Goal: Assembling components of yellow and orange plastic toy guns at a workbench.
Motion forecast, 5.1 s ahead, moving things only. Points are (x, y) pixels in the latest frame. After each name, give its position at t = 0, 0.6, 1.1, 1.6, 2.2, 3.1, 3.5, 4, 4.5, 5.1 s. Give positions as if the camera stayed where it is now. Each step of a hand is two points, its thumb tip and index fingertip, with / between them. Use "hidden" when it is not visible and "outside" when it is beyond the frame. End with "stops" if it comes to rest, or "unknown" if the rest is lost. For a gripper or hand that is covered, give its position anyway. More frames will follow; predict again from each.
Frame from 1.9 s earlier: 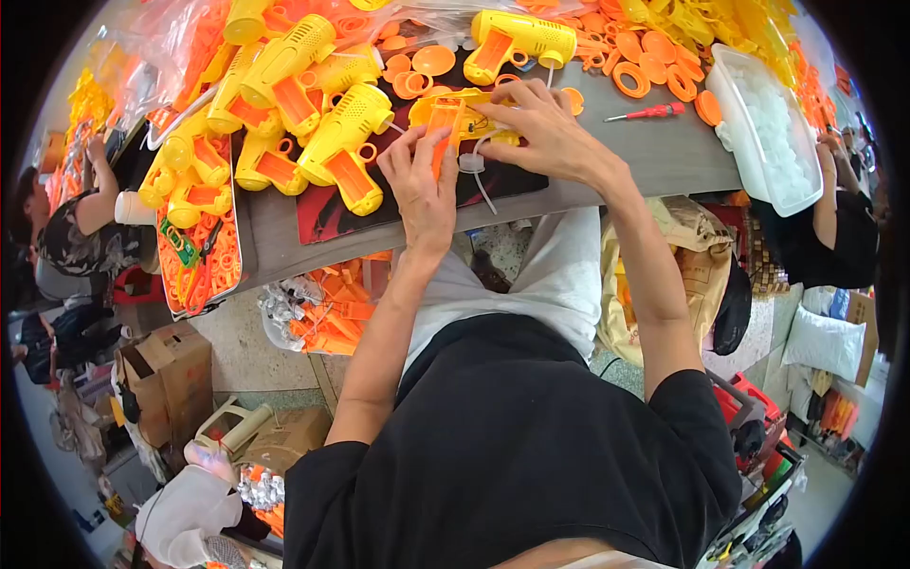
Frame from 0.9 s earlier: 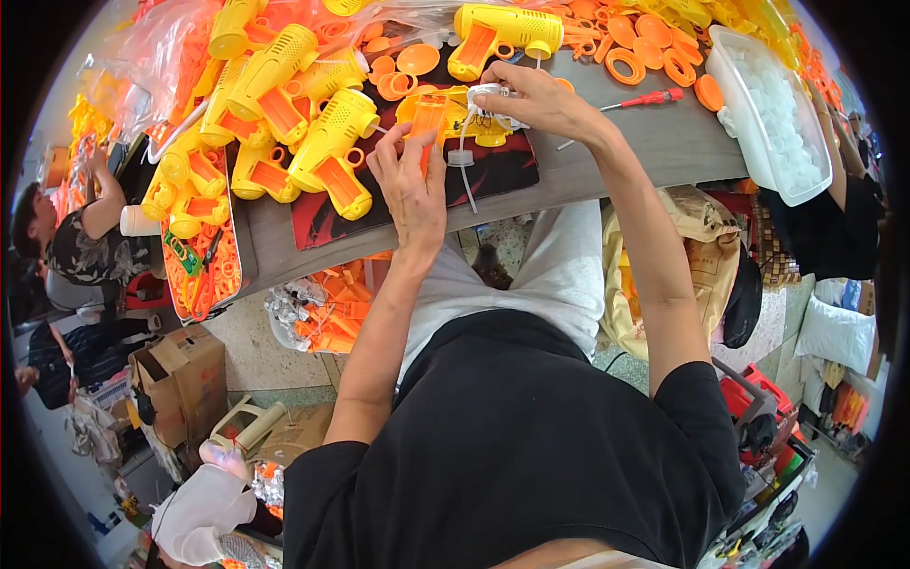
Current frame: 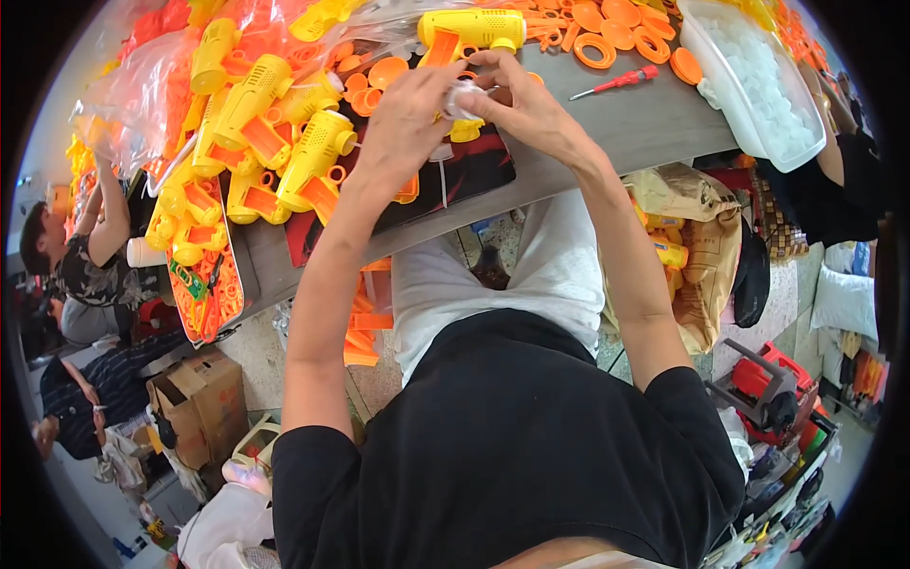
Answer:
open yellow toy gun body with orange grip: (408, 182) (450, 110) (443, 117) (418, 112) (395, 131) (402, 128) (403, 123) (395, 122) (394, 152) (388, 139)
white motor mechanism with tube: (462, 100) (418, 100) (412, 96) (403, 86) (431, 79) (453, 107) (447, 110) (432, 118) (431, 131) (438, 129)
left hand: (448, 116)/(459, 68) (435, 116)/(417, 79) (432, 112)/(417, 76) (413, 108)/(405, 71) (419, 105)/(430, 63) (394, 118)/(392, 97) (438, 155)/(437, 127) (425, 172)/(429, 150) (431, 169)/(435, 144) (450, 157)/(467, 137)
right hand: (465, 100)/(472, 68) (444, 124)/(450, 113) (476, 137)/(458, 79) (429, 135)/(451, 65) (437, 127)/(446, 50) (470, 138)/(471, 72) (451, 121)/(458, 94) (444, 118)/(448, 89) (453, 126)/(447, 94) (456, 122)/(449, 93)

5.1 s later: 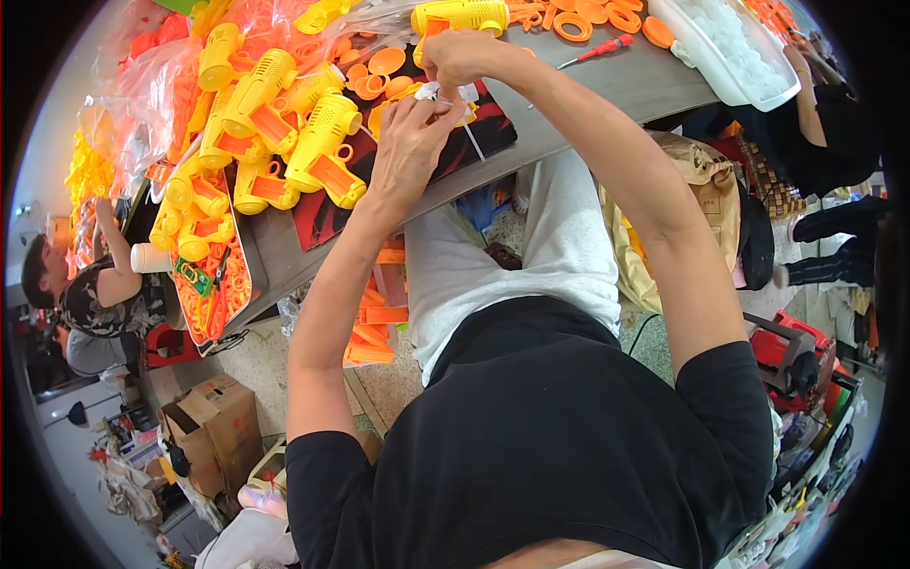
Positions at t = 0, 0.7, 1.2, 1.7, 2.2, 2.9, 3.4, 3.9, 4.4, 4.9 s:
open yellow toy gun body with orange grip: (390, 117) (388, 115) (401, 99) (402, 108) (401, 103) (405, 120) (418, 121) (420, 127) (412, 129) (412, 116)
small orange ring trigger: hidden hidden hidden hidden hidden (516, 44) (516, 95) (434, 132) (433, 126) (439, 135)
left hand: (449, 129)/(464, 108) (445, 127)/(462, 113) (442, 122)/(440, 109) (427, 127)/(425, 113) (433, 139)/(435, 108) (402, 132)/(393, 104) (414, 112)/(406, 86) (418, 110)/(416, 89) (428, 110)/(415, 93) (431, 127)/(434, 108)
right hand: (451, 102)/(442, 78) (451, 107)/(439, 81) (445, 107)/(440, 81) (445, 111)/(443, 84) (437, 110)/(438, 86) (524, 56)/(522, 53) (532, 120)/(518, 102) (444, 146)/(434, 130) (460, 150)/(437, 133) (477, 76)/(464, 60)

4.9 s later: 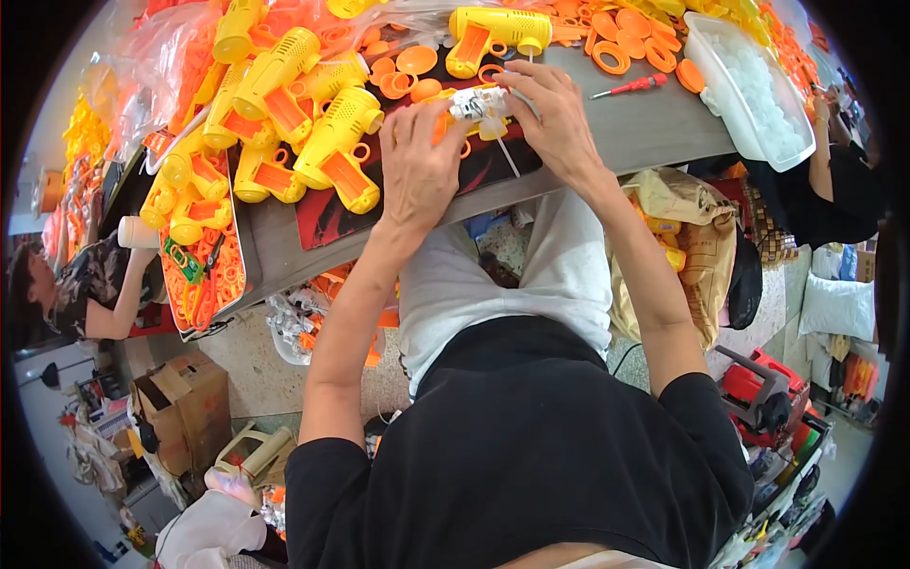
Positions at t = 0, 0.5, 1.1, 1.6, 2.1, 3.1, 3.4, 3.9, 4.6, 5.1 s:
open yellow toy gun body with orange grip: (441, 125) (440, 133) (429, 119) (447, 121) (438, 104) (418, 128) (428, 150) (416, 150) (418, 164) (442, 153)
white motor mechanism with tube: (479, 104) (479, 100) (468, 95) (488, 105) (487, 105) (474, 106) (488, 110) (503, 114) (502, 120) hidden
yellow toy gun shell half: outside outside outside outside outside (440, 36) (472, 104) (468, 110) (477, 121) (472, 130)
small orange ring trigger: (464, 148) (456, 144) (459, 145) (462, 146) (459, 146) (452, 147) (455, 148) (448, 153) (445, 163) (461, 163)
left hand: (456, 139)/(463, 119) (454, 128)/(461, 101) (433, 110)/(451, 78) (470, 120)/(469, 90) (466, 148)/(473, 122) (447, 64)/outside (470, 132)/(477, 76) (461, 136)/(477, 79) (450, 147)/(476, 92) (469, 148)/(445, 106)
right hand: (513, 94)/(502, 74) (505, 122)/(485, 66) (475, 127)/(472, 56) (528, 125)/(517, 77) (513, 49)/(514, 3) (489, 38)/(463, 44) (521, 129)/(513, 78) (496, 142)/(494, 76) (495, 139)/(497, 77) (513, 163)/(514, 96)

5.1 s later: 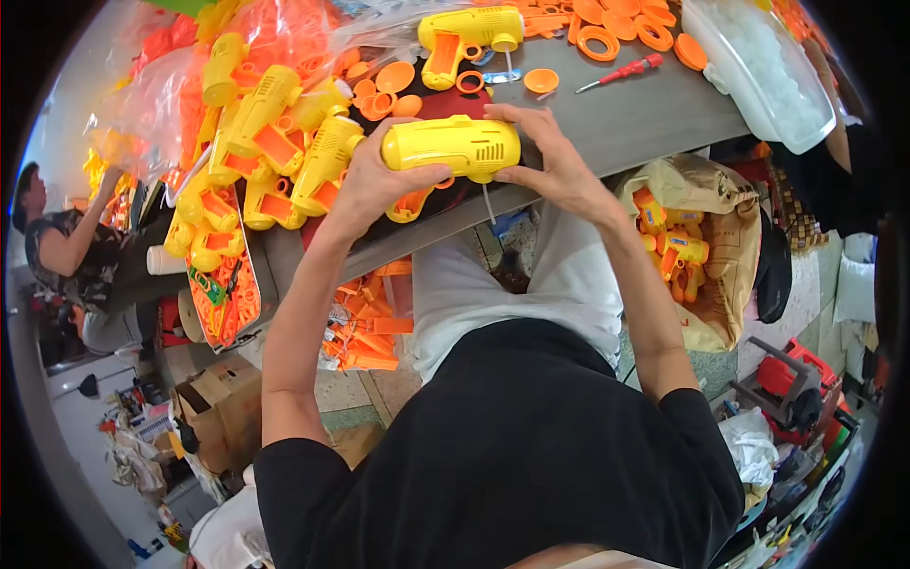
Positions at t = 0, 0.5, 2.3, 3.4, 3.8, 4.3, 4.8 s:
open yellow toy gun body with orange grip: (424, 174) (450, 140) (405, 169) (416, 142) (425, 142) (428, 142) (427, 158)
white motor mechanism with tube: hidden hidden (338, 196) (355, 113) (370, 106) (367, 105) (489, 96)
yellow toy gun shell half: (448, 148) (464, 160) (395, 206) (391, 149) (403, 148) (402, 146) (454, 111)
small orange ring trigger: (444, 181) hidden hidden hidden hidden hidden (452, 157)
left hand: (447, 167)/(426, 123) (461, 189)/(430, 125) (408, 212)/(356, 127) (412, 166)/(391, 101) (415, 163)/(399, 100) (416, 158)/(399, 91) (468, 131)/(469, 62)
right hand: (496, 175)/(490, 105) (490, 185)/(482, 97) (484, 184)/(465, 136) (474, 206)/(473, 153) (481, 208)/(477, 154) (490, 207)/(488, 152) (502, 100)/(484, 91)

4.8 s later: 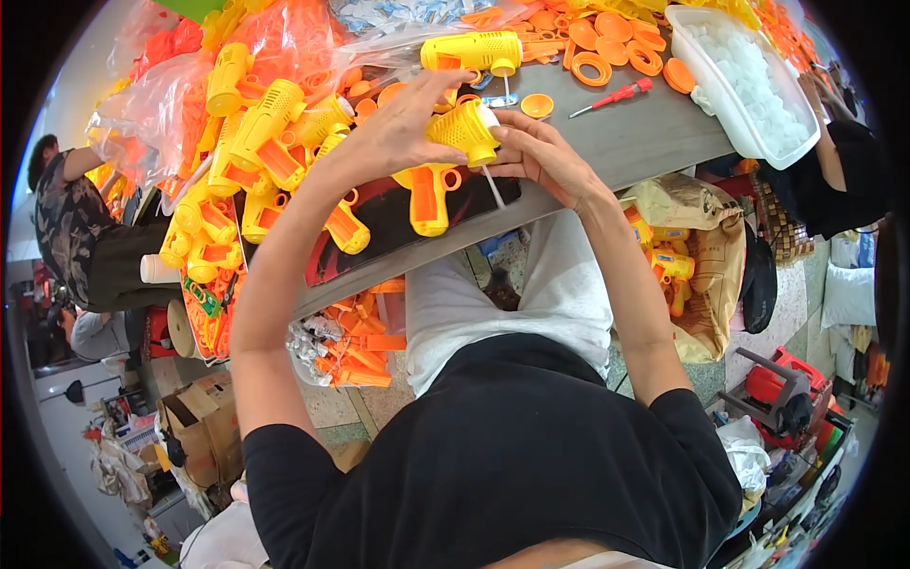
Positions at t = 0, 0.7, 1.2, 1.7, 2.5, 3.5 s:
white motor mechanism with tube: (486, 121) (475, 136) (467, 147) (475, 141) (471, 144) (469, 148)
yellow toy gun shell half: (452, 134) (437, 166) (313, 199) (337, 48) (400, 90) (400, 90)
small orange ring trigger: (451, 179) (438, 195) (442, 190) (451, 184) (448, 186) (444, 188)
left hand: (467, 154)/(469, 87) (453, 167)/(498, 140) (295, 221)/(280, 209) (333, 82)/(314, 79) (449, 162)/(446, 142) (441, 145)/(434, 124)
right hand: (499, 125)/(481, 115) (488, 152)/(473, 145) (489, 145)/(480, 133) (497, 139)/(497, 116) (487, 172)/(477, 107) (486, 192)/(475, 127)

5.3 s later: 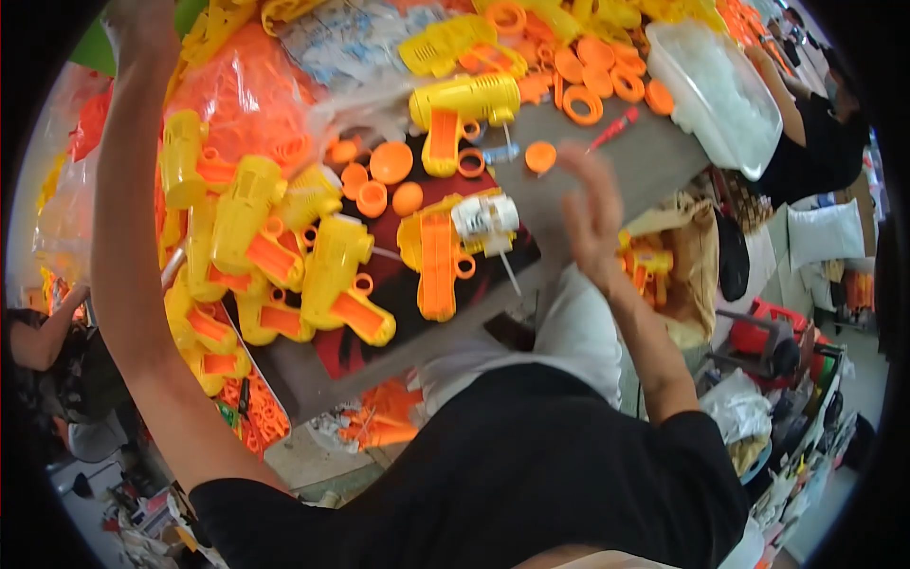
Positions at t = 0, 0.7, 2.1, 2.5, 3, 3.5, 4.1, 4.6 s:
open yellow toy gun body with orange grip: (437, 242) (437, 242) (430, 275) (431, 283) (429, 283) (425, 282) (530, 275) (503, 275)
yellow toy gun shell half: hidden (447, 188) (466, 223) (467, 226) (466, 226) (469, 225) (523, 299) (477, 274)
right hand: (564, 199)/(564, 152) (538, 199)/(496, 188) (501, 237)/(487, 173) (501, 239)/(485, 176) (500, 240)/(484, 179) (501, 242)/(483, 177) (571, 304)/(558, 234) (476, 319)/(481, 233)

